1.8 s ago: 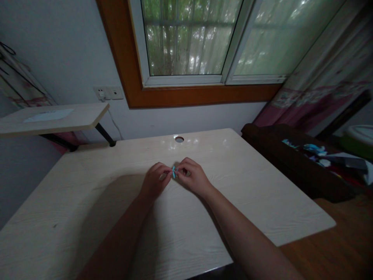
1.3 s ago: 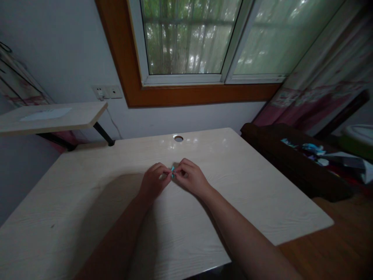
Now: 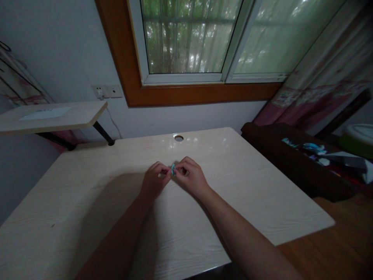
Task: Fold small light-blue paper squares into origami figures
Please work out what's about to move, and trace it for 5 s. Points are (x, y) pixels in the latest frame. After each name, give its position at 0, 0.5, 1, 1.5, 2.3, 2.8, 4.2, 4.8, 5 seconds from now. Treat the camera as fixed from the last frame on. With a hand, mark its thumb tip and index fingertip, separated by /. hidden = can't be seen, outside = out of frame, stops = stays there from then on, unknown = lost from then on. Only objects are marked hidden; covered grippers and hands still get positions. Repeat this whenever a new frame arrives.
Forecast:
folded light-blue origami paper: (173, 169) (173, 168) (174, 166) (180, 163) (173, 168) stops
left hand: (169, 171)/(170, 173) (169, 171)/(169, 173) (168, 170)/(169, 172) (163, 166)/(164, 168) (170, 170)/(170, 169) (159, 164)/(158, 171) (170, 171)/(169, 173) (169, 172)/(168, 177) (169, 171)/(167, 176)
right hand: (176, 170)/(174, 171) (175, 171)/(174, 171) (177, 168)/(176, 168) (182, 163)/(181, 164) (175, 170)/(173, 169) (176, 169)/(174, 168) (174, 172)/(173, 171) stops

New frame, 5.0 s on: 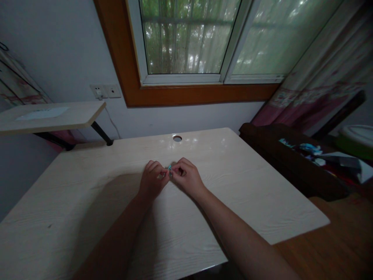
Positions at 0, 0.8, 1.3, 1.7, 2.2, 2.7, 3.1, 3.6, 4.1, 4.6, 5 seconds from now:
left hand: (167, 171)/(166, 176) (169, 170)/(169, 172) (169, 170)/(169, 172) (166, 167)/(167, 171) (168, 170)/(169, 170) (168, 171)/(169, 172) (169, 172)/(169, 174) (169, 170)/(169, 170) stops

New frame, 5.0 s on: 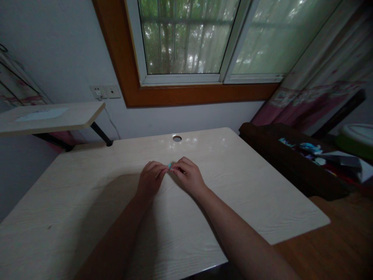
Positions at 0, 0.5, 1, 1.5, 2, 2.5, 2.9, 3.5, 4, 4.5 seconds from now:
right hand: (172, 169)/(170, 169) (176, 168)/(172, 168) (173, 172)/(170, 173) (172, 168)/(173, 160) (171, 169)/(174, 161) (171, 170)/(174, 162) (170, 172)/(175, 164) (171, 171)/(178, 166) (170, 173)/(180, 168) (170, 172)/(180, 169)

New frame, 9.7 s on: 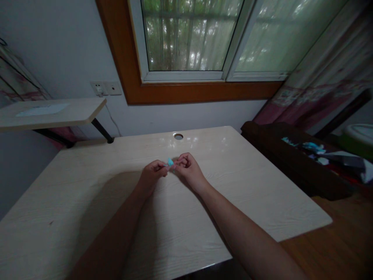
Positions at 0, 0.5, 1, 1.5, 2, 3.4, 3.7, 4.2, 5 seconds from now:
left hand: (169, 168)/(166, 170) (174, 171)/(170, 166) (170, 168)/(168, 169) (168, 168)/(166, 171) (165, 165)/(164, 157) (168, 166)/(169, 167) stops
right hand: (173, 167)/(179, 161) (174, 166)/(181, 158) (173, 168)/(178, 159) (173, 168)/(177, 159) (174, 165)/(179, 159) (172, 167)/(171, 166) stops

